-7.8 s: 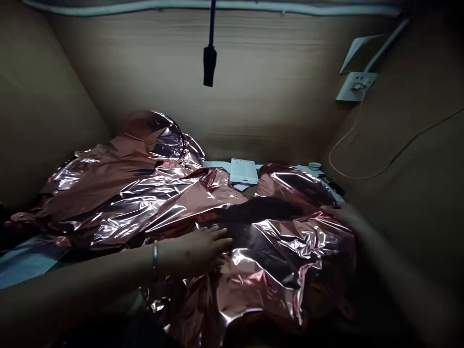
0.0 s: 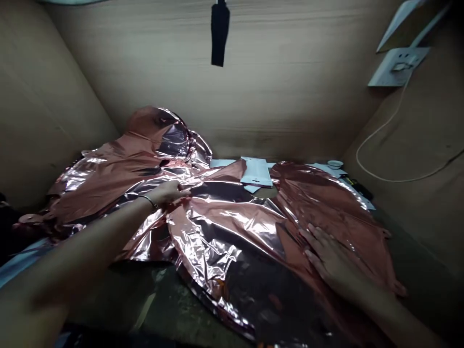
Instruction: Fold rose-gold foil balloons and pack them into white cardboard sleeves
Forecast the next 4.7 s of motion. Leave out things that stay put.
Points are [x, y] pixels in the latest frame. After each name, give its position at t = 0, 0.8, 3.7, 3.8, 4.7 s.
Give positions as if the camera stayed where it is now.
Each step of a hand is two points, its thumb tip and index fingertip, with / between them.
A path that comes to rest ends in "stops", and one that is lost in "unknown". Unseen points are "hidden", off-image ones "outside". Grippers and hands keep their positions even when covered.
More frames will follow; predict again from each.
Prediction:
rose-gold foil balloon: [250, 246] [261, 244] [247, 238] [237, 242] [238, 236]
left hand: [200, 194]/[190, 193] [260, 246]/[264, 222] unknown
right hand: [312, 252]/[305, 233] [319, 230]/[311, 223] [243, 228]/[231, 223] [224, 234]/[213, 229] [242, 264]/[237, 237]

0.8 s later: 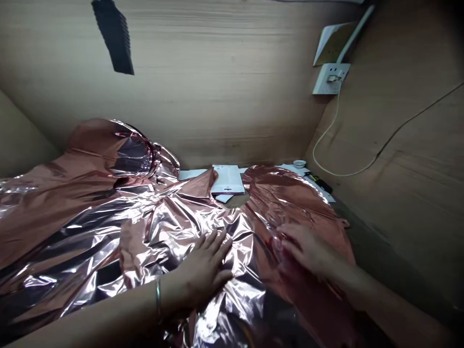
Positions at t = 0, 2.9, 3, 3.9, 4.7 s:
rose-gold foil balloon: [232, 261] [208, 264] [199, 269] [206, 258] [229, 286]
right hand: [287, 234]/[280, 227] [202, 254]/[190, 250] [183, 264]/[171, 260] [212, 292]/[207, 258] [257, 277]/[261, 280]

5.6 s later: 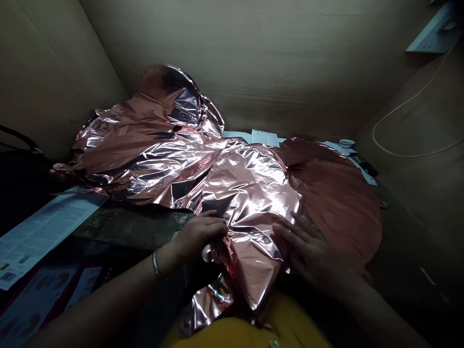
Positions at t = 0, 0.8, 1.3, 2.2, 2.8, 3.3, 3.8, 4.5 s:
rose-gold foil balloon: [250, 213] [252, 191] [259, 195] [264, 201] [255, 212] [255, 210] [263, 209] [252, 208]
left hand: [225, 246]/[228, 238] [220, 204]/[221, 187] [233, 222]/[244, 217] [256, 236]/[254, 237] [251, 163]/[247, 163] [260, 163]/[264, 159] [259, 226]/[269, 210] [277, 240]/[286, 233]
right hand: [296, 249]/[280, 226] [287, 209]/[286, 218] [294, 219]/[295, 225] [294, 240]/[275, 226] [292, 246]/[273, 233] [293, 241]/[273, 230] [296, 242]/[278, 230] [288, 233]/[277, 238]

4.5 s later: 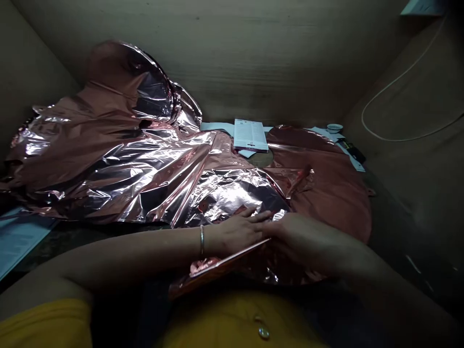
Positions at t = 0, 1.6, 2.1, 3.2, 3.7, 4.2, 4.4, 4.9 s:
rose-gold foil balloon: [236, 215] [246, 209] [252, 213] [257, 212] [262, 215] [250, 210] [243, 213] [250, 218]
left hand: [264, 248]/[274, 238] [210, 246]/[224, 232] [212, 242]/[220, 234] [255, 227]/[261, 205] [253, 228]/[259, 206] [229, 247]/[236, 204] [204, 244]/[220, 209] [206, 225]/[211, 222]
right hand: [274, 243]/[263, 248] [303, 248]/[285, 237] [305, 256]/[288, 243] [308, 215]/[309, 212] [329, 218]/[326, 211] [290, 232]/[268, 211] [291, 234]/[268, 212] [314, 245]/[295, 224]

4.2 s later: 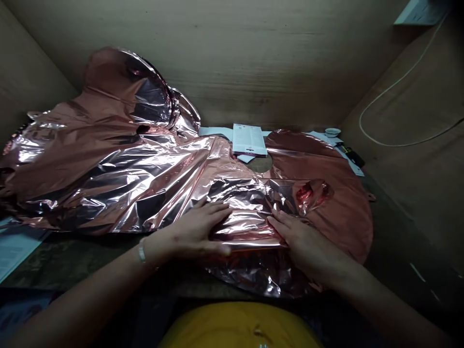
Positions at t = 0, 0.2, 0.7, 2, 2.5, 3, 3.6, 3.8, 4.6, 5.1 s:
left hand: [228, 258]/[235, 212] [203, 255]/[219, 217] [205, 234]/[209, 230] [229, 215]/[235, 195] [250, 218]/[248, 196] stops
right hand: [291, 239]/[268, 218] [292, 242]/[269, 219] [316, 254]/[296, 232] [291, 214]/[293, 217] [295, 207]/[303, 191] [271, 208]/[277, 191] [328, 178]/[329, 180] [301, 183]/[313, 191] [315, 192]/[309, 189] [319, 192]/[315, 192]

